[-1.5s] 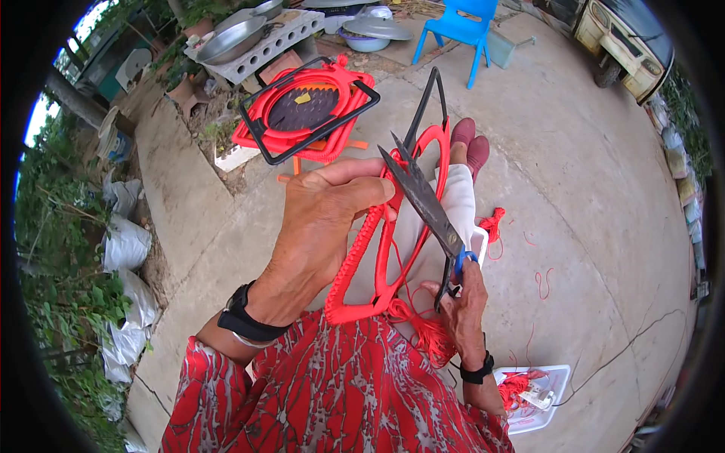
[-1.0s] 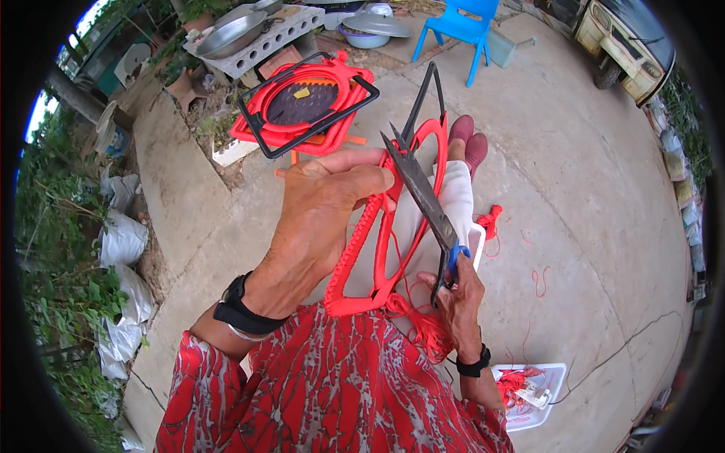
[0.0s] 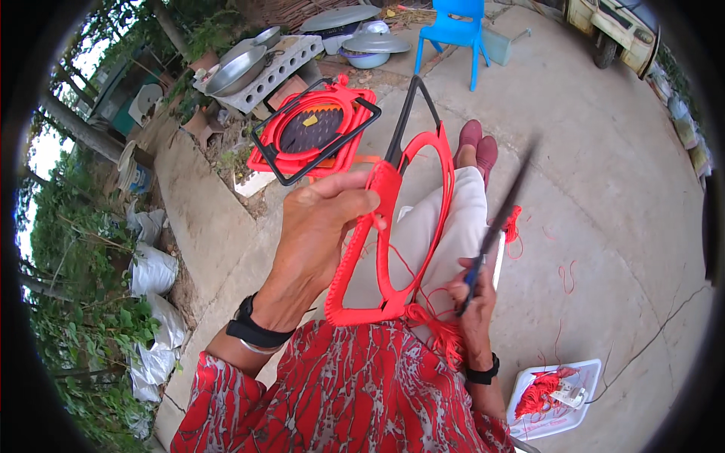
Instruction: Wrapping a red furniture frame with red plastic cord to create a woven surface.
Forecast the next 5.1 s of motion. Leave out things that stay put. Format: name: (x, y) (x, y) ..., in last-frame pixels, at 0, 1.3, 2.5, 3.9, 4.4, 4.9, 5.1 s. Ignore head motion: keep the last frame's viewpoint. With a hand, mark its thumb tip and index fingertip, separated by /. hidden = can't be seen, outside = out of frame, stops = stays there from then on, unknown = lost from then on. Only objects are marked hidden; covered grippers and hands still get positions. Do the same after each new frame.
black frame wrapped in red cord: (399, 215) (345, 221) (335, 221) (372, 210) (374, 215) stops
blue-handled scissors: (494, 232) (519, 327) stops
wooden-handled awl: hidden (479, 289) hidden (380, 280) (369, 286) stops
left hand: (373, 199)/(377, 181) (258, 196)/(263, 204) (254, 207)/(258, 210) (330, 264)/(331, 241) (337, 275)/(335, 241) stops
right hand: (454, 281)/(464, 267) (494, 346)/(505, 347) (482, 288)/(482, 278) (377, 286)/(374, 262) (366, 295)/(361, 266) stops

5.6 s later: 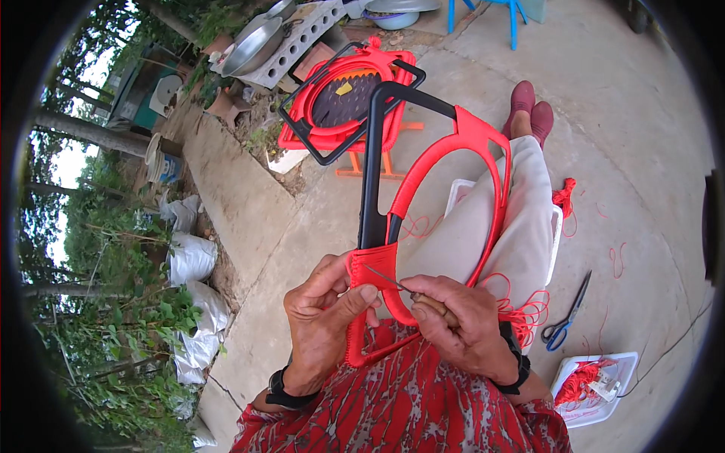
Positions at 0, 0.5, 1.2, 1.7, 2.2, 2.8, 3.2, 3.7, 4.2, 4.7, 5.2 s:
black frame wrapped in red cord: (426, 215) (424, 215) (423, 218) (424, 220) (427, 226) (428, 228) (430, 229) (429, 230) (427, 231) (433, 238) (447, 243)
wooden-handled awl: (415, 296) (410, 300) (410, 307) (411, 310) (420, 315) (420, 323) (423, 324) (424, 325) (421, 330) (433, 328) (433, 345)
left hand: (372, 290)/(366, 253) (372, 295)/(366, 260) (373, 300)/(366, 265) (372, 303)/(367, 267) (362, 294)/(371, 271) (370, 307)/(371, 277) (375, 308)/(373, 276) (374, 310)/(373, 278) (377, 314)/(375, 286) (379, 321)/(379, 290) (392, 327)/(386, 287)
right hand: (417, 309)/(409, 280) (416, 310)/(406, 282) (413, 325)/(407, 292) (414, 325)/(409, 294) (423, 329)/(417, 301) (421, 336)/(412, 309) (424, 336)/(419, 311) (426, 336)/(420, 310) (425, 341)/(419, 314) (431, 342)/(425, 313) (432, 356)/(424, 329)

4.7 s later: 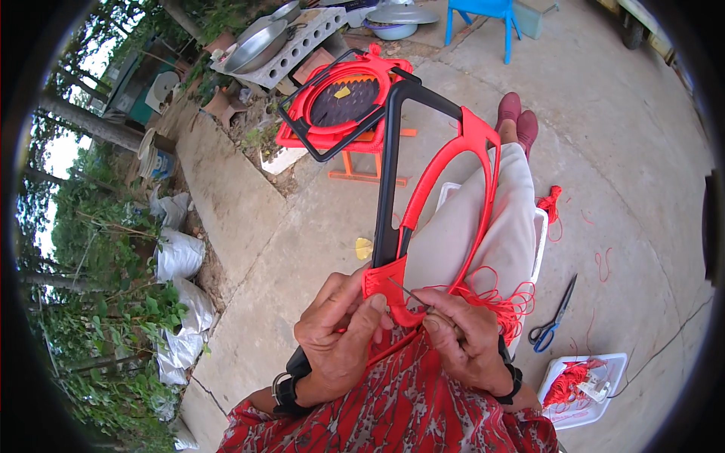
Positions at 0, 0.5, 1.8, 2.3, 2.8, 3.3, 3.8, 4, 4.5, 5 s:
black frame wrapped in red cord: (429, 220) (442, 223) (440, 222) (430, 221) (414, 223) (408, 220) (415, 200) (435, 187) (438, 177) (441, 180)
wooden-handled awl: (428, 308) (429, 323) (422, 314) (422, 303) (404, 302) (395, 295) (428, 242) (430, 209) (420, 182) (421, 191)
left hand: (377, 298)/(377, 269) (389, 305)/(385, 265) (380, 294)/(382, 262) (364, 289)/(370, 268) (350, 278)/(360, 261) (340, 268)/(354, 263) (323, 217)/(340, 211) (349, 189)/(366, 185) (369, 190)/(387, 175) (376, 203)/(395, 184)
right hand: (426, 323)/(420, 292) (428, 335)/(421, 305) (425, 323)/(415, 291) (425, 316)/(415, 288) (411, 314)/(402, 286) (393, 305)/(392, 287) (429, 252)/(428, 234) (435, 223)/(433, 202) (442, 201)/(429, 175) (452, 208)/(434, 182)

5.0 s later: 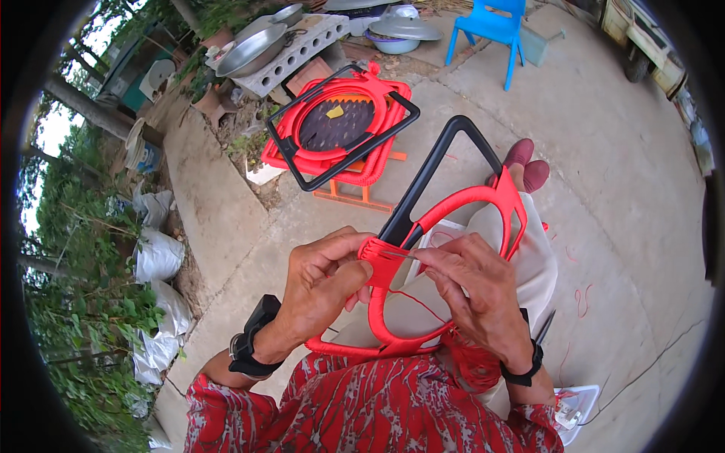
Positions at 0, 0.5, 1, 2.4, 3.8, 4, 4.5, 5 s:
wooden-handled awl: (410, 257) (411, 261) (409, 265) (410, 276) (404, 302) (404, 303) (402, 307) (401, 310)
left hand: (362, 267)/(384, 247) (364, 271)/(386, 251) (364, 275)/(385, 254) (374, 286)/(392, 265) (369, 286)/(385, 269) (368, 286)/(385, 269) (370, 287)/(385, 269) (373, 290)/(389, 270)
right hand: (440, 275)/(425, 251) (441, 280)/(426, 256) (444, 286)/(425, 258) (438, 292)/(425, 272) (402, 317)/(402, 294) (401, 315)/(402, 293) (398, 320)/(401, 298) (400, 323)/(397, 302)

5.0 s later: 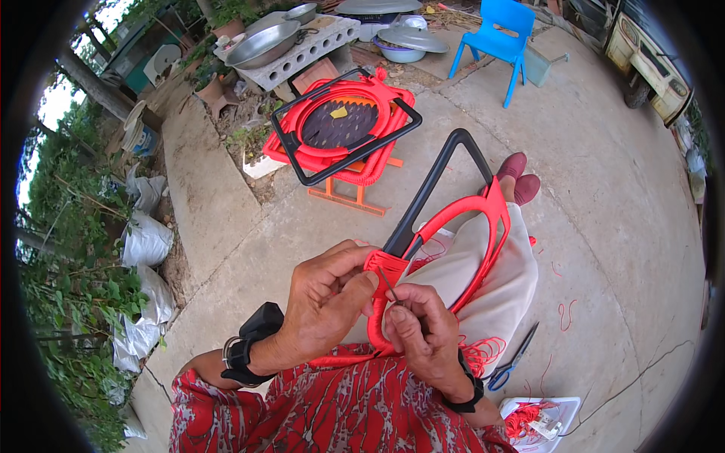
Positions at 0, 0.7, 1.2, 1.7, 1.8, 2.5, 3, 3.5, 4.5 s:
wooden-handled awl: (397, 301) (398, 285) (396, 292) (391, 315) (389, 315) (374, 303) (366, 299) (360, 299) (358, 299)
left hand: (373, 278)/(389, 260) (371, 274)/(386, 257) (371, 285)/(385, 264) (362, 273)/(378, 275) (364, 273)/(378, 272) (350, 265)/(361, 264) (351, 260)/(358, 258) (346, 261)/(349, 257) (336, 263)/(346, 255)
right hand: (395, 313)/(393, 293) (400, 303)/(402, 280) (397, 310)/(400, 289) (388, 325)/(391, 304) (386, 324)/(388, 305) (377, 315)/(372, 298) (368, 311)/(369, 294) (362, 312)/(363, 298) (361, 311)/(361, 299)

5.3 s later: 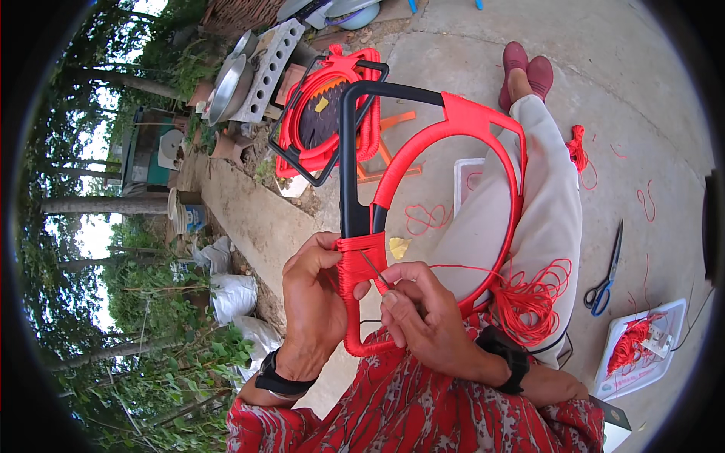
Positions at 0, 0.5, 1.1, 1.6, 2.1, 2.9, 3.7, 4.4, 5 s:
wooden-handled awl: (384, 282) (380, 286) (380, 286) (379, 284) (378, 286) (382, 301) (402, 282) (391, 277) (390, 276)
left hand: (333, 253)/(342, 239) (334, 260)/(348, 244) (336, 259)/(348, 244) (338, 252)/(348, 244) (341, 250)/(347, 243) (343, 272)/(349, 260) (347, 291)/(352, 272) stops
right hand: (388, 300)/(387, 283) (387, 304)/(384, 282) (388, 303)/(383, 284) (389, 300)/(381, 283) (383, 299)/(377, 286) (395, 315)/(386, 296) (429, 289)/(415, 272) (429, 289)/(407, 269) (431, 287)/(407, 268)

